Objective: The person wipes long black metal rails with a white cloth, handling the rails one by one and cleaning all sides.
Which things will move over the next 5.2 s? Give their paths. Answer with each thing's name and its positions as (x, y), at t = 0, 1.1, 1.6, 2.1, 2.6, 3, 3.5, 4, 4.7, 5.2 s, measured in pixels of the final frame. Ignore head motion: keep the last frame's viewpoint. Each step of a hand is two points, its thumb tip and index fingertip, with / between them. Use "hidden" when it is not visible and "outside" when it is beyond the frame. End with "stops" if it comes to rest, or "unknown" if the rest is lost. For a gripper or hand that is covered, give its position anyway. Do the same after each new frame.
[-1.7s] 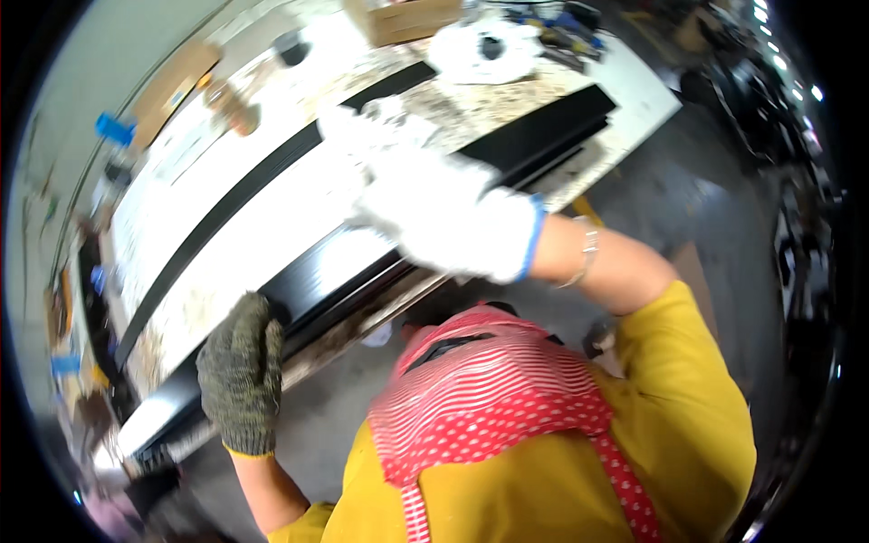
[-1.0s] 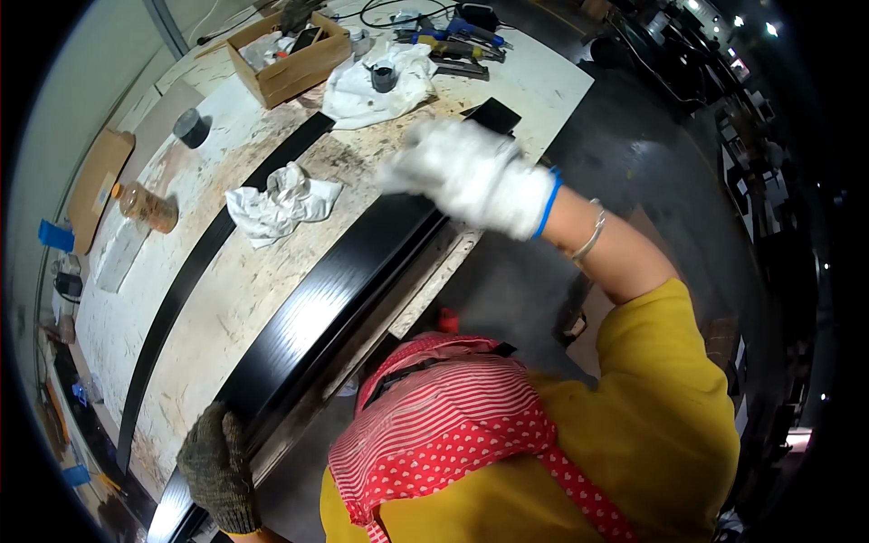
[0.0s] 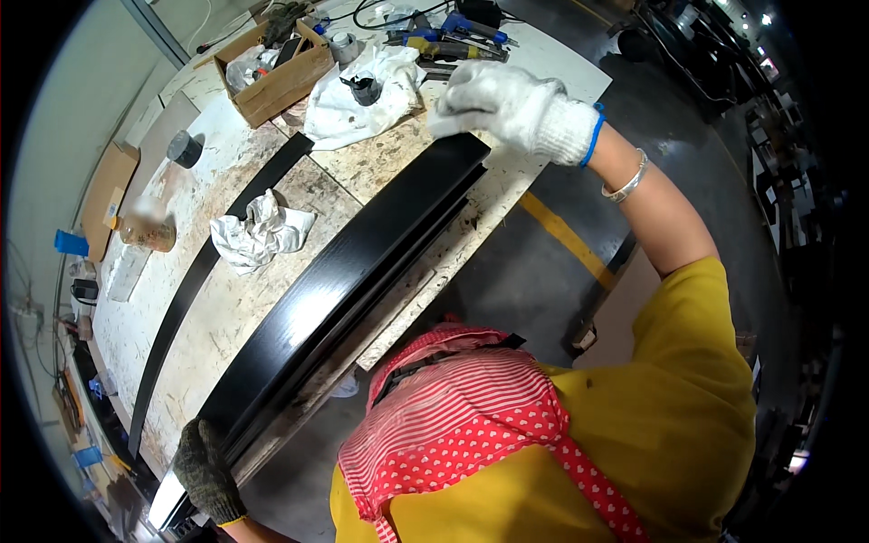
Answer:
small white sanding block: (448, 122) (465, 109) (463, 114) (432, 95) (175, 312) (151, 432) (154, 465) (159, 471) (155, 475) (145, 372)
long black rail: (299, 315) (293, 309) (297, 310) (290, 335) (239, 390) (237, 410) (241, 421) (240, 421) (243, 414) (268, 383)
left hand: (201, 429)/(197, 425) (205, 419)/(201, 428) (209, 421)/(203, 428) (218, 417)/(212, 420) (218, 470)/(203, 465) (182, 504)/(171, 499) (187, 503)/(178, 497) (187, 501)/(178, 496) (186, 499)/(178, 496) (199, 476)/(182, 464)
right hand: (455, 122)/(454, 113) (473, 111)/(467, 102) (470, 116)/(471, 112) (482, 116)/(463, 98) (186, 326)/(166, 293) (155, 431)/(138, 417) (156, 463)/(147, 457) (156, 461)/(150, 467) (150, 464)/(151, 465) (160, 391)/(146, 351)

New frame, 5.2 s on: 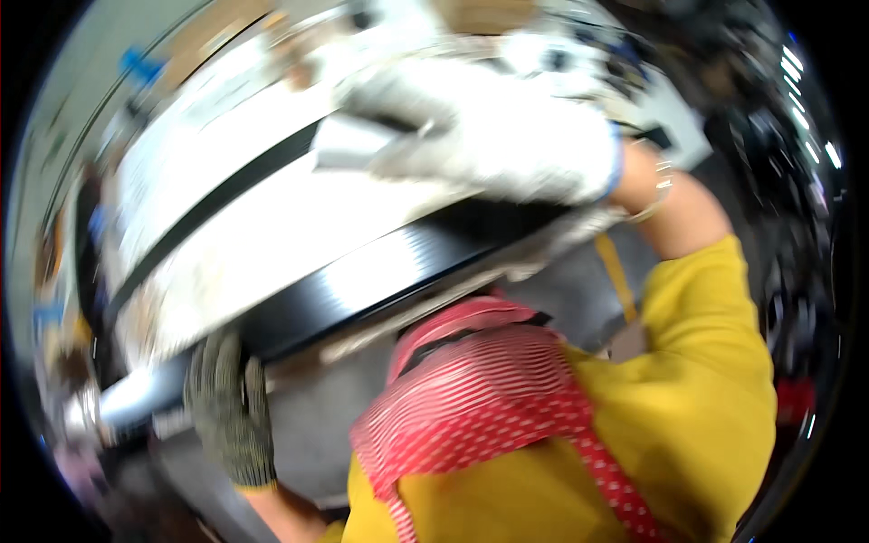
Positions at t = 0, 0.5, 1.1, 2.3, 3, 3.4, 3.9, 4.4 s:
crumpled white wiping cloth: (442, 115) (442, 115) (442, 115) (628, 75) (609, 159) (376, 254) (207, 324) (180, 345)
small white sanding block: (353, 144) (696, 149) (667, 121) (714, 192) (651, 91) (607, 85) (604, 96) (500, 125)
long black rail: (360, 274) (441, 211) (529, 188) (541, 174) (459, 226) (407, 254) (318, 265) (282, 295)
left hand: (249, 357)/(231, 333) (410, 292)/(404, 256) (434, 215)/(423, 183) (631, 93)/(623, 86) (622, 193)/(635, 155) (403, 292)/(384, 228) (237, 338)/(199, 308) (198, 363)/(164, 331)
right hand: (380, 176)/(367, 122) (696, 159)/(698, 144) (666, 123)/(662, 124) (724, 199)/(716, 184) (659, 121)/(662, 98) (630, 119)/(621, 90) (612, 109)/(602, 87) (522, 139)/(509, 116)

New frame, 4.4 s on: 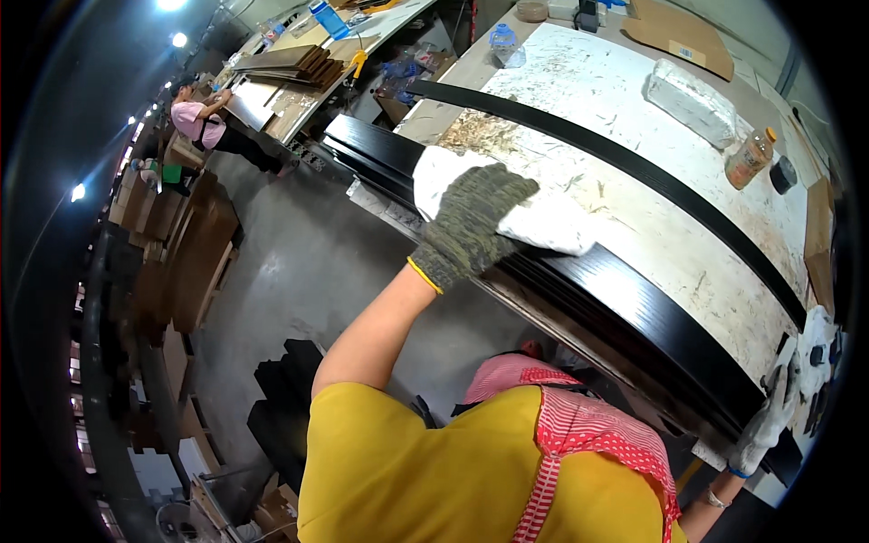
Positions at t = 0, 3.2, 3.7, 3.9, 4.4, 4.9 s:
crumpled white wiping cloth: (516, 206) (355, 116) (361, 117) (367, 117) (387, 122) (390, 122)
small white sanding block: (783, 360) hidden (695, 253) (377, 168) (357, 143) (356, 151)
long black rail: (611, 282) (570, 261) (603, 272) (612, 273) (580, 259) (582, 258)
left hand: (518, 239)/(531, 185) (345, 111)/(343, 107) (358, 121)/(360, 112) (362, 123)/(367, 113) (368, 127)/(373, 112) (369, 129)/(374, 111)
right hand: (782, 381)/(790, 361) (791, 405)/(797, 388) (692, 292)/(716, 252) (393, 190)/(386, 161) (360, 166)/(355, 141) (355, 169)/(358, 149)

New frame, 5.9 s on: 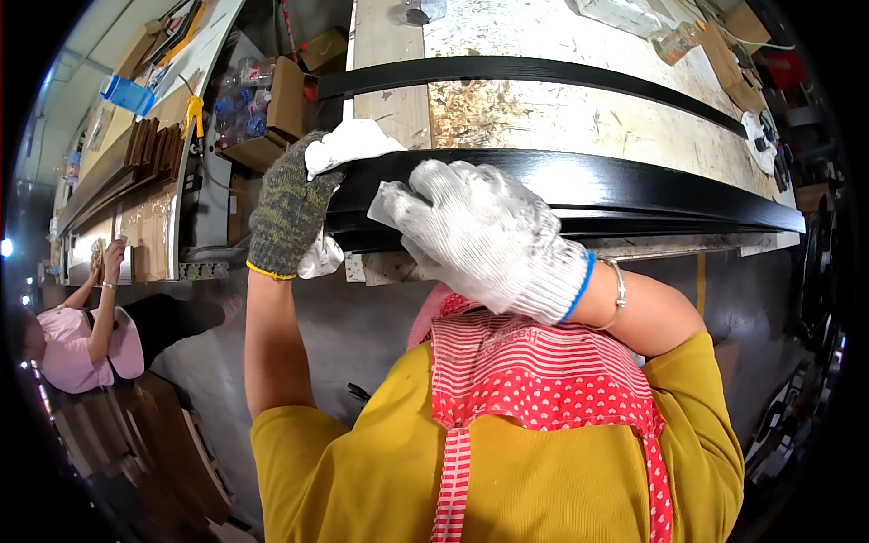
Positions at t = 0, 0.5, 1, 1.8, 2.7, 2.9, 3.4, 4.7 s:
crumpled white wiping cloth: (345, 147) (274, 170) (459, 222) (682, 146) (682, 146) (682, 146) (682, 146) hidden
small white sanding block: (390, 205) (763, 178) (737, 166) (770, 164) (776, 167) (779, 166) (774, 161) (778, 157)
long black rail: (597, 76) (597, 76) (597, 76) (597, 76) (679, 102) (676, 103) (721, 104) (758, 189)
left hand: (337, 175)/(328, 142) (253, 194)/(228, 145) (491, 169)/(496, 169) (663, 58)/(655, 49) (584, 88)/(576, 66) (583, 92)/(575, 72) (655, 86)/(648, 67) (719, 194)/(707, 151)
right hand: (410, 235)/(383, 202) (752, 203)/(763, 178) (750, 169)/(733, 164) (767, 177)/(771, 158) (775, 175)/(775, 166) (785, 173)/(775, 169) (777, 169)/(774, 161) (784, 162)/(775, 148)

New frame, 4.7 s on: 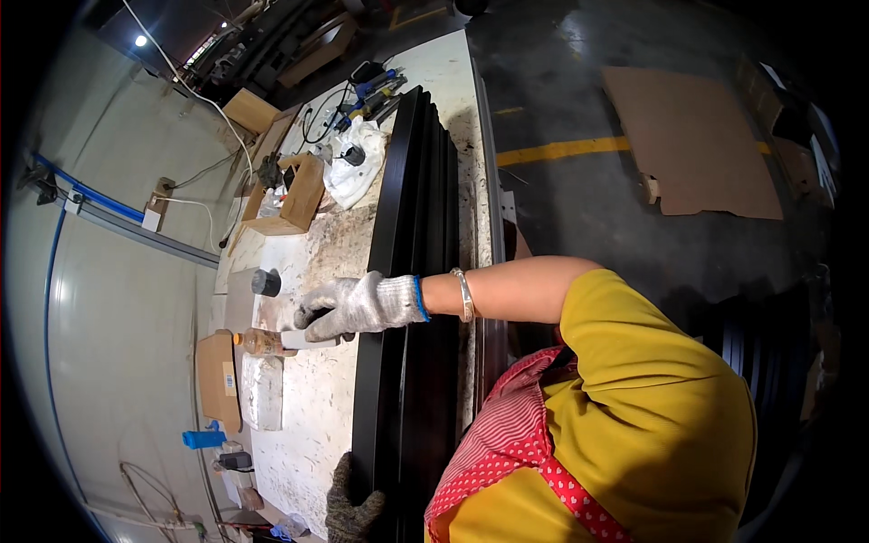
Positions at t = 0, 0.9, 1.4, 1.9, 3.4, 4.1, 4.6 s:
small white sanding block: (308, 338) (325, 341) (425, 61) (407, 101) (434, 91) (418, 184) (410, 287)
long black rail: (372, 353) (391, 375) (399, 337) (411, 311) (408, 335) (406, 349) (395, 352)
left hand: (382, 494)/(353, 455) (415, 485)/(360, 471) (429, 358)/(346, 352) (426, 231)/(375, 232) (399, 300)/(336, 299) (419, 401)/(358, 387) (413, 386)/(353, 376)
right hand: (306, 336)/(301, 331) (328, 334)/(319, 332) (442, 70)/(426, 59) (414, 95)/(397, 95) (441, 103)/(431, 93) (434, 192)/(420, 186) (435, 289)/(414, 284)

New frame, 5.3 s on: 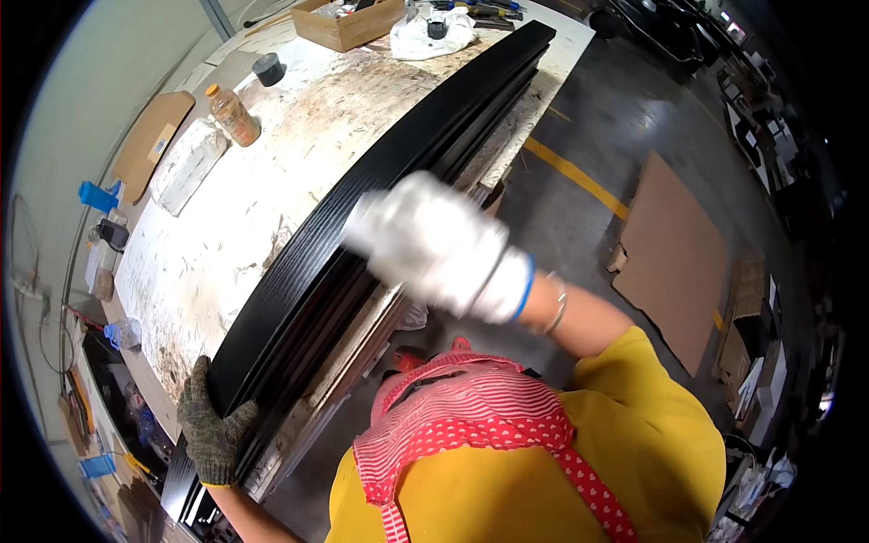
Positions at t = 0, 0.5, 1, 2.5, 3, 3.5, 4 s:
small white sanding block: (361, 224) (308, 284) (293, 306) (276, 366) (217, 452) (197, 490) (188, 523)
long black rail: (326, 231) (299, 249) (270, 303) (292, 272) (241, 346) (221, 390) (200, 438)
left hand: (252, 413)/(200, 365) (251, 397)/(201, 354) (243, 423)/(184, 379) (223, 461)/(177, 424) (224, 457)/(176, 423) (197, 509)/(168, 480) (201, 515)/(164, 476)
right hand: (390, 237)/(375, 230) (341, 289)/(326, 275) (319, 326)/(300, 305) (302, 365)/(288, 351) (240, 460)/(231, 452) (218, 499)/(203, 491) (202, 526)/(195, 521)

